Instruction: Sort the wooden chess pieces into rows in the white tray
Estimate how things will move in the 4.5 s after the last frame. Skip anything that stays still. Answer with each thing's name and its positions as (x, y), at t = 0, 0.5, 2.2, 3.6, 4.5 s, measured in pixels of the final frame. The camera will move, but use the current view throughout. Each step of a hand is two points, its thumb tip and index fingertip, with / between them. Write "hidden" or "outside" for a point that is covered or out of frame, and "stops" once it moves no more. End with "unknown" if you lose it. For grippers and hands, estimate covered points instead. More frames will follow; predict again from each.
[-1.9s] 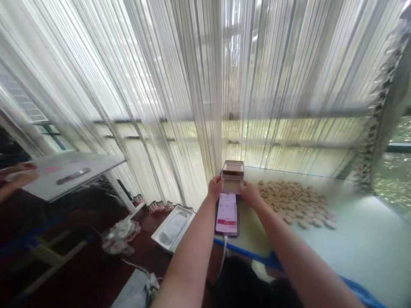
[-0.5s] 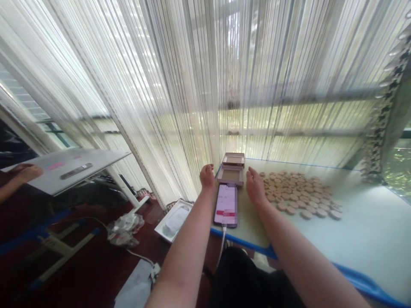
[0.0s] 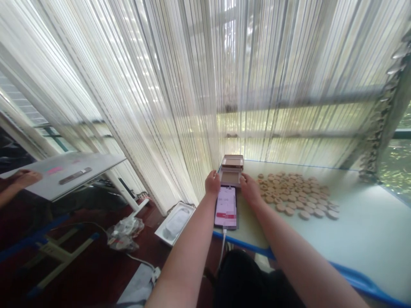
white tray: (230, 178) (232, 178) (258, 181) (316, 231) (316, 231)
left hand: (217, 173)/(218, 170) (220, 177)/(222, 173) (241, 180)/(242, 172) (291, 201)/(292, 198) (315, 214)/(299, 210)
right hand: (241, 176)/(240, 173) (242, 179)/(244, 170) (274, 183)/(270, 173) (348, 223)/(336, 217) (322, 205)/(317, 202)

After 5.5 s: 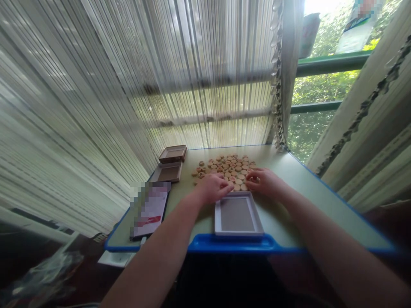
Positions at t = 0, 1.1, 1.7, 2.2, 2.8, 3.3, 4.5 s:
left hand: (233, 187)/(229, 192) (228, 182)/(224, 184) (211, 178)/(213, 178) (210, 189)/(205, 192) (203, 184)/(201, 181) (198, 181)/(199, 178) (205, 179)/(204, 179)
right hand: (246, 183)/(246, 182) (248, 172)/(249, 180) (241, 184)/(241, 185) (242, 183)/(246, 186) (239, 177)/(238, 177) (238, 175)/(240, 180) (233, 174)/(234, 175)

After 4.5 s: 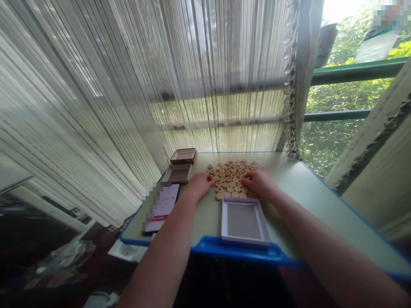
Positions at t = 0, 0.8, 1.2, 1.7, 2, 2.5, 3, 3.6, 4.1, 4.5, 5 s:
left hand: (214, 182)/(213, 182) (213, 183)/(210, 181) (235, 183)/(233, 175) (238, 179)/(233, 175) (239, 178)/(237, 172) (237, 176)/(235, 172) (240, 180)/(237, 184) (239, 181)/(238, 182) (239, 180)/(237, 182) (240, 180)/(237, 183) (246, 174)/(246, 175)
right hand: (242, 179)/(243, 179) (248, 179)/(246, 177) (239, 180)/(238, 179) (236, 179)/(235, 175) (239, 179)/(236, 173) (242, 176)/(242, 171) (247, 177)/(244, 175) (247, 177)/(246, 178) (248, 174)/(246, 173) (253, 178)/(252, 179) (249, 177)/(251, 179)

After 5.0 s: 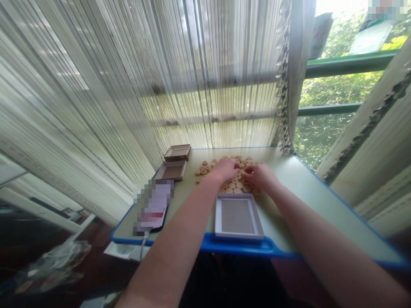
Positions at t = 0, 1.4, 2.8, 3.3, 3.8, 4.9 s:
right hand: (243, 173)/(245, 175) (249, 169)/(246, 166) (247, 168)/(248, 172) (254, 175)/(257, 177) (254, 175)/(255, 176) (258, 169)/(257, 169)

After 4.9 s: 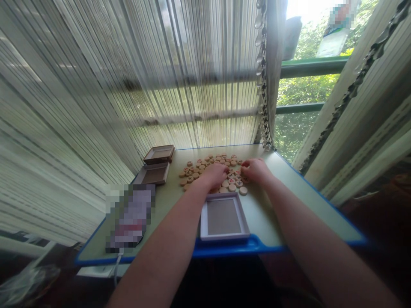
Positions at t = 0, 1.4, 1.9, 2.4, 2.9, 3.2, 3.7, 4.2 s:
left hand: (225, 173)/(229, 173) (226, 163)/(230, 162) (231, 165)/(232, 163) (238, 157)/(236, 154) (236, 157)/(235, 152) (236, 153)/(238, 150) (235, 156)/(235, 156) (230, 165)/(230, 164)
right hand: (242, 167)/(241, 168) (233, 167)/(233, 166) (236, 164)/(234, 161) (240, 157)/(240, 150) (236, 156)/(237, 151) (234, 157)/(237, 152) (234, 158)/(237, 154) (233, 167)/(236, 165)

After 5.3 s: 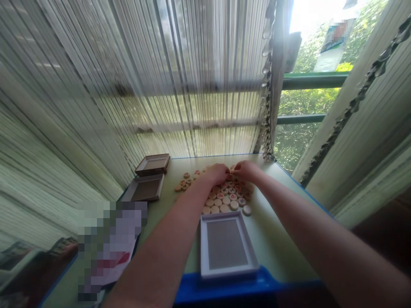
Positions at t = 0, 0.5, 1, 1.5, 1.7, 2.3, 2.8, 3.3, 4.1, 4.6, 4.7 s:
left hand: (229, 175)/(230, 177) (229, 171)/(231, 170) (222, 173)/(226, 171) (243, 175)/(242, 173) (237, 174)/(239, 173) (231, 171)/(233, 171) (237, 175)/(239, 174) (244, 180)/(245, 180) (245, 183)/(246, 183) (243, 180)/(247, 181) (240, 184)/(242, 184)
right hand: (233, 172)/(234, 172) (240, 175)/(240, 175) (245, 180)/(244, 177) (248, 173)/(244, 178) (242, 182)/(240, 181) (241, 179)/(240, 176) (248, 184)/(247, 181) (251, 189)/(250, 185) (255, 193)/(250, 188) (258, 186)/(251, 183) (254, 185)/(248, 183)

